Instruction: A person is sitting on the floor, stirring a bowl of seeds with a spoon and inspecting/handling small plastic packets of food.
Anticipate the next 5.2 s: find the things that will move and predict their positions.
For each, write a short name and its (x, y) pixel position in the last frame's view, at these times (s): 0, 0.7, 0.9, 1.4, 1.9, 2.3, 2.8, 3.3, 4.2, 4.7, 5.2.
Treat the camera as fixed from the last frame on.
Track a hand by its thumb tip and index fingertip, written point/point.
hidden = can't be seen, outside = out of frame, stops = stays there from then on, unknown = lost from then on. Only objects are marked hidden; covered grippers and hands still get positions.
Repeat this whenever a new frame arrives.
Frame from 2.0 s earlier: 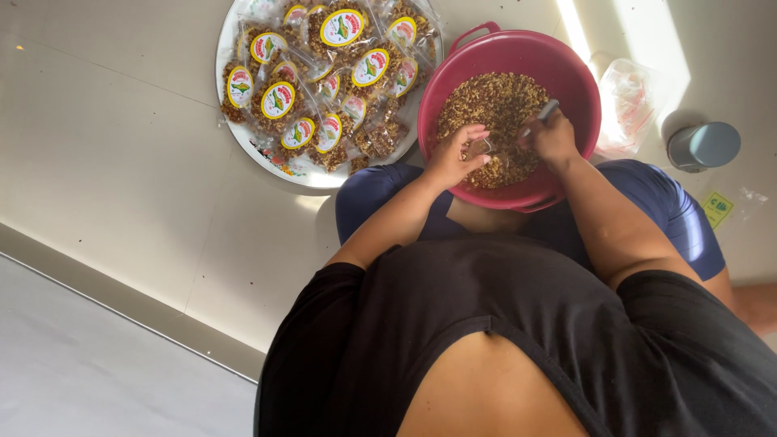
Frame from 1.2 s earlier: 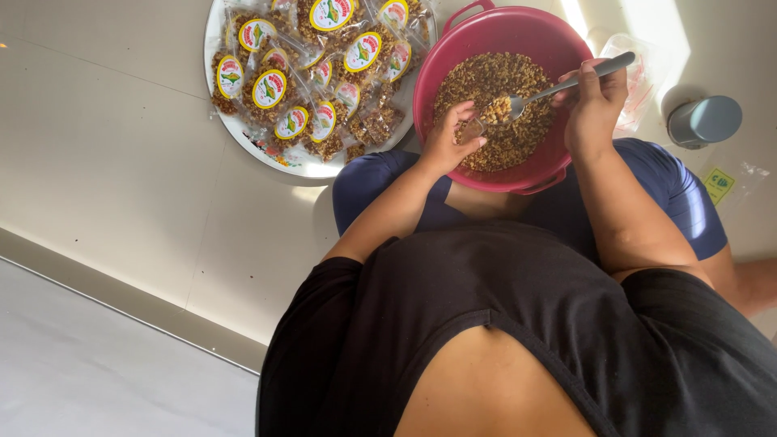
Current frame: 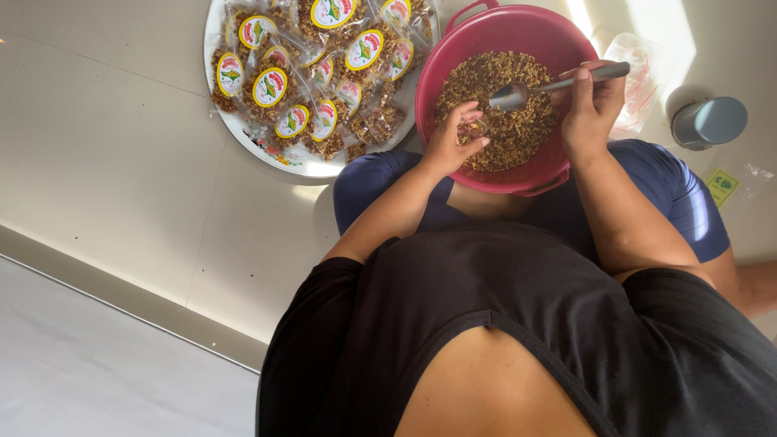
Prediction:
metal spoon: (556, 86) (526, 107) (526, 112) (574, 85) (564, 90) (560, 92) (549, 106) (519, 141) (530, 136) (531, 101) (524, 110)
small clear zip bag: (471, 129) (477, 130) (476, 130) (478, 130) (478, 129) (478, 129) (476, 131) (479, 133) (485, 138) (476, 131) (472, 125)
left hand: (485, 143)/(474, 103) (485, 144)/(479, 102) (485, 142)/(478, 102) (488, 146)/(480, 102) (488, 146)/(479, 101) (488, 147)/(479, 102) (487, 144)/(478, 102) (489, 144)/(482, 100) (496, 156)/(490, 130) (487, 143)/(486, 120) (487, 142)/(479, 110)
right hand: (584, 71)/(587, 67) (527, 98)/(521, 104) (542, 94)/(539, 95) (612, 66)/(609, 61) (594, 71)/(594, 64) (583, 74)/(587, 66) (561, 97)/(561, 92) (499, 142)/(493, 136) (503, 142)/(497, 138) (542, 89)/(535, 94) (536, 92)/(521, 102)

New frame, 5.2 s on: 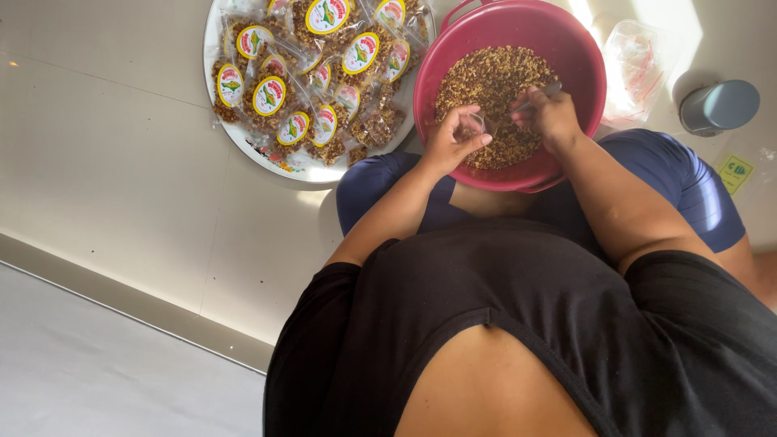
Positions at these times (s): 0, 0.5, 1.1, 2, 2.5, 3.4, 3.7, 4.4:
metal spoon: (524, 107) (573, 79) (549, 100) (574, 86) (569, 89) (510, 80) stops
left hand: (487, 141)/(478, 109) (486, 144)/(481, 113) (487, 145)/(476, 112) (484, 136)/(466, 104) (481, 142)/(472, 105) (481, 145)/(481, 118) (488, 137)/(485, 122) (484, 134)/(484, 129)
right hand: (536, 88)/(521, 99) (622, 52)/(599, 62) (575, 78)/(562, 84) (589, 63)/(591, 63) (578, 73)/(586, 61) (487, 132)/(492, 121) (489, 127)/(492, 123) (491, 133)/(493, 132)

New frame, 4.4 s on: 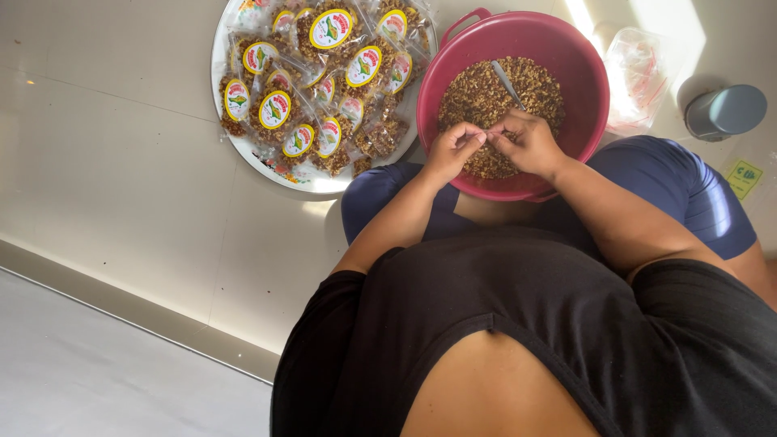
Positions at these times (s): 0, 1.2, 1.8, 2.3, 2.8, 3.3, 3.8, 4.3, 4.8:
small clear zip bag: (483, 138) (489, 129) (488, 136) (482, 131) (480, 134) (478, 133) (488, 120) (486, 131) (490, 135)
left hand: (484, 140)/(484, 135) (488, 139)/(482, 124) (493, 146)/(486, 144) (481, 131)/(482, 131) (490, 132)/(493, 122) (485, 130)/(485, 124) (488, 140)/(488, 148) (487, 134)/(489, 143) (489, 137)/(492, 135)
right hand: (491, 139)/(493, 137) (483, 155)/(488, 147) (489, 141)/(490, 149) (486, 145)/(490, 152) (482, 157)/(494, 166) (485, 153)/(493, 164) (494, 129)/(496, 154) (485, 154)/(492, 162) (486, 149)/(494, 160)

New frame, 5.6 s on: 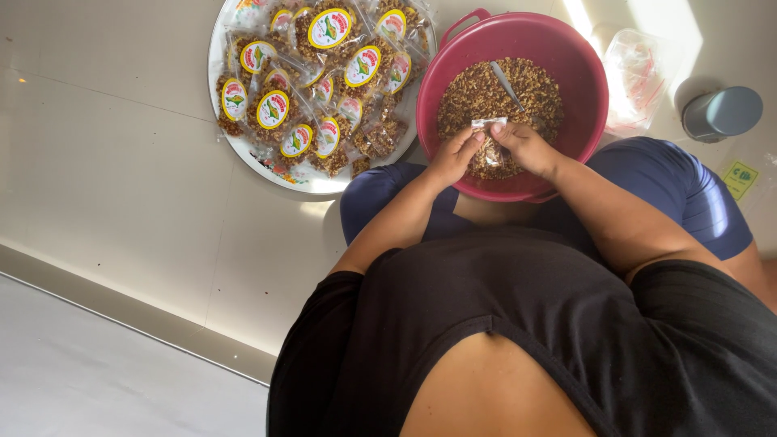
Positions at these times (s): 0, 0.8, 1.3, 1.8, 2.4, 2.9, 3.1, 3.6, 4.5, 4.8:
small clear zip bag: (490, 142) (499, 127) (483, 129) (486, 126) (402, 129) (346, 158) (358, 153) stops
small clear zip bag: hidden hidden hidden hidden hidden hidden hidden hidden (595, 70) (487, 143)
left hand: (483, 137)/(489, 131) (493, 145)/(490, 146) (475, 130)/(474, 117) (484, 139)/(483, 140) (391, 145)/(391, 141) (345, 168)/(335, 153) (374, 164)/(370, 148) (400, 165)/(400, 156) (428, 143)/(437, 134) (461, 130)/(486, 104)
right hand: (495, 127)/(492, 145) (493, 127)/(489, 118) (509, 131)/(493, 99) (491, 128)/(501, 130) (562, 68)/(564, 68) (697, 82)/(696, 79) (636, 86)/(635, 81) (612, 95)/(618, 74) (594, 85)/(592, 84) (494, 144)/(491, 152)

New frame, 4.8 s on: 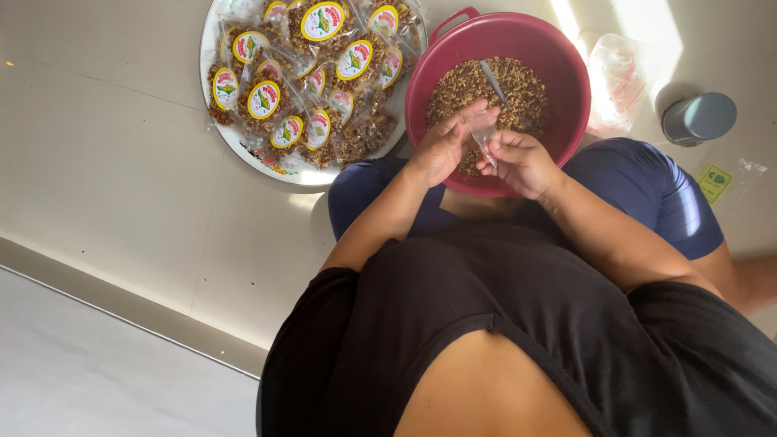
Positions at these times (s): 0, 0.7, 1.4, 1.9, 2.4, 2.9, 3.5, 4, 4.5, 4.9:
small clear zip bag: (484, 140) (474, 150) (475, 150) (469, 150) (464, 152) (466, 149) (476, 149) (479, 148) (473, 137) (469, 139)
left hand: (458, 125)/(484, 100) (473, 157)/(477, 122) (481, 166)/(479, 137) (478, 162)/(476, 139) (474, 160)/(475, 140) (472, 158)/(472, 138) (484, 160)/(482, 139) (485, 159)/(487, 138) (478, 150)/(476, 126) (475, 152)/(472, 126)
right hand: (491, 141)/(488, 148) (479, 152)/(472, 155) (478, 151)/(488, 137) (483, 151)/(486, 141) (478, 158)/(469, 146) (474, 166)/(473, 152) (475, 171)/(480, 125) (480, 164)/(482, 125) (511, 90)/(506, 81) (506, 92)/(509, 71)

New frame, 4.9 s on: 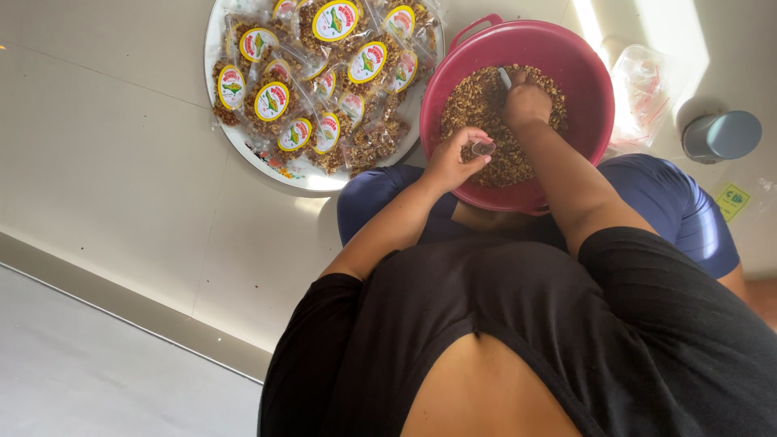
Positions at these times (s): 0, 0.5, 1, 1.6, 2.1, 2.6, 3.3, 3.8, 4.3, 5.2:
metal spoon: (506, 81) (584, 93) (568, 121) (596, 116) (589, 129) (579, 130) (535, 154) (560, 136) (530, 120) (533, 129)
right hand: (518, 101)/(521, 81) (569, 76)/(569, 76) (554, 103)/(554, 98) (622, 77)/(619, 71) (596, 83)/(594, 78) (585, 86)/(583, 83) (535, 113)/(544, 110) (582, 90)/(586, 89) (556, 99)/(549, 99) (544, 105)/(536, 111)

